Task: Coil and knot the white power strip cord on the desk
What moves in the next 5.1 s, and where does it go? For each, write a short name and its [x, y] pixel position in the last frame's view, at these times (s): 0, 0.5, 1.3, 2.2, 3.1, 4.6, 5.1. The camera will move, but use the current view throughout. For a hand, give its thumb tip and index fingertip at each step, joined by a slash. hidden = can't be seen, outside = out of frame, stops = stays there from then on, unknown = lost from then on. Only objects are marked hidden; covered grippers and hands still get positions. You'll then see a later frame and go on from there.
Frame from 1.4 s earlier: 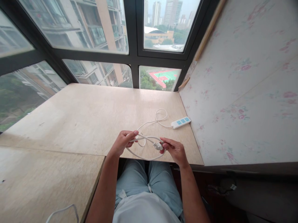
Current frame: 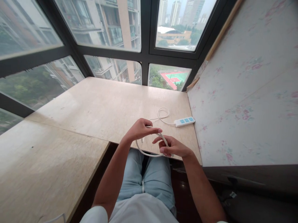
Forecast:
white power strip with cord: [157, 133] [171, 122] [162, 124] [150, 124] [154, 128] [152, 138] [151, 137]
left hand: [160, 131]/[149, 133] [148, 126]/[151, 123] [129, 127]/[130, 129] [152, 142]/[155, 141] [152, 141]/[150, 137] [144, 140]/[144, 137] [147, 135]/[147, 131]
right hand: [162, 149]/[154, 143] [184, 129]/[179, 129] [184, 135]/[187, 135] [164, 134]/[161, 135] [157, 140]/[153, 142] [161, 139]/[159, 142] [164, 136]/[166, 145]

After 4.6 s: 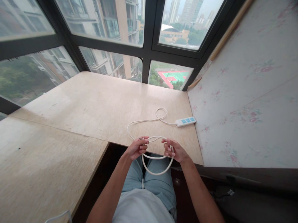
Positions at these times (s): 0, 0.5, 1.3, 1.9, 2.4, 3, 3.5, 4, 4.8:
white power strip with cord: [156, 139] [155, 137] [150, 152] [148, 153] [148, 153] [150, 139] [146, 131] [135, 134] [127, 133]
left hand: [148, 141]/[148, 138] [151, 135]/[150, 131] [157, 145]/[157, 140] [152, 152]/[159, 139] [153, 152]/[156, 131] [148, 139]/[149, 131] [147, 143]/[147, 140] [128, 139]/[133, 142] [120, 134]/[125, 137]
right hand: [166, 140]/[164, 143] [169, 137]/[171, 145] [158, 146]/[154, 146] [152, 146]/[154, 132] [154, 143]/[154, 139] [162, 135]/[162, 137] [159, 139]/[155, 143] [147, 143]/[145, 145] [131, 142]/[132, 145]

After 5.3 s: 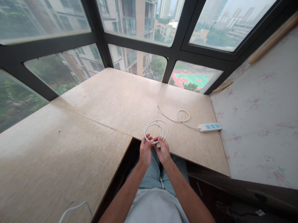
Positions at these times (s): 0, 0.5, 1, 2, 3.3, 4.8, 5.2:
white power strip with cord: [156, 129] [160, 126] [156, 118] [150, 116] [141, 137] [164, 133] [170, 132]
left hand: [153, 140]/[149, 135] [159, 142]/[157, 135] [151, 132]/[154, 129] [136, 123]/[132, 117] [124, 121]/[124, 132] [174, 126]/[165, 125] [177, 127]/[176, 123]
right hand: [158, 137]/[158, 138] [160, 135]/[156, 132] [155, 129]/[151, 125] [145, 124]/[147, 123] [188, 112]/[188, 110] [181, 122]/[183, 117] [173, 131]/[172, 113]

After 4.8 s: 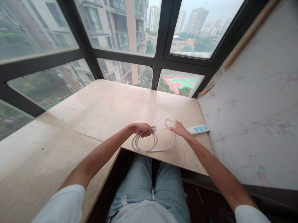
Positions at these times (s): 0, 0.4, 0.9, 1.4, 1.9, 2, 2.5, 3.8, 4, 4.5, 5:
white power strip with cord: [151, 141] [156, 139] [160, 134] [164, 130] [165, 132] [165, 132] [163, 131] [165, 127] [168, 127] [167, 130] [167, 131]
left hand: [158, 133]/[150, 132] [162, 133]/[161, 130] [159, 129]/[164, 123] [158, 132]/[157, 135] [153, 131]/[154, 129] [153, 131]/[154, 127] [156, 126]/[158, 124] [157, 137]/[158, 135] [161, 142]/[159, 138] [158, 135]/[159, 134] [157, 137]/[158, 138]
right hand: [168, 128]/[171, 122] [159, 139]/[156, 120] [165, 131]/[166, 133] [169, 131]/[171, 135] [172, 135]/[176, 136] [172, 134]/[177, 136] [167, 134]/[168, 136] [161, 129]/[159, 127] [164, 128]/[162, 125] [162, 132]/[161, 130] [159, 137]/[158, 137]

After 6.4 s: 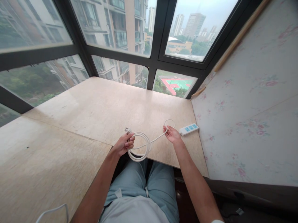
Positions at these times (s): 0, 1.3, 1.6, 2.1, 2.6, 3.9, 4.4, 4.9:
white power strip with cord: [142, 146] [135, 139] [136, 140] [141, 140] [149, 134] [148, 131] [147, 134] [149, 135]
left hand: [135, 134]/[131, 137] [143, 132]/[138, 129] [145, 138]/[144, 134] [148, 134]/[150, 133] [143, 130]/[149, 125] [138, 128]/[142, 128] [140, 129]/[141, 133] [142, 132]/[143, 131]
right hand: [166, 126]/[168, 126] [162, 134]/[162, 131] [149, 136]/[154, 120] [147, 138]/[148, 124] [155, 133]/[156, 135] [151, 140]/[149, 140] [148, 145]/[151, 143] [153, 137]/[154, 139]

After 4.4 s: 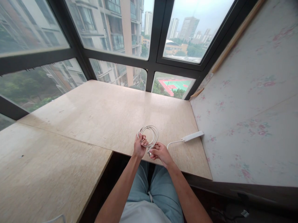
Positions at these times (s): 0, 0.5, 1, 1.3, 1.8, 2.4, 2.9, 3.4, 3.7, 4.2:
left hand: [141, 133]/[142, 136] [143, 135]/[145, 134] [139, 133]/[140, 135] [137, 133]/[137, 134] [143, 134]/[143, 132] [141, 137]/[141, 136] [137, 137]/[140, 137] [136, 139]/[139, 138] [137, 138]/[139, 138] [139, 136]/[140, 137]
right hand: [150, 149]/[152, 146] [154, 140]/[155, 142] [155, 137]/[155, 137] [155, 136]/[154, 135] [155, 136]/[155, 136] [154, 137]/[153, 136] stops

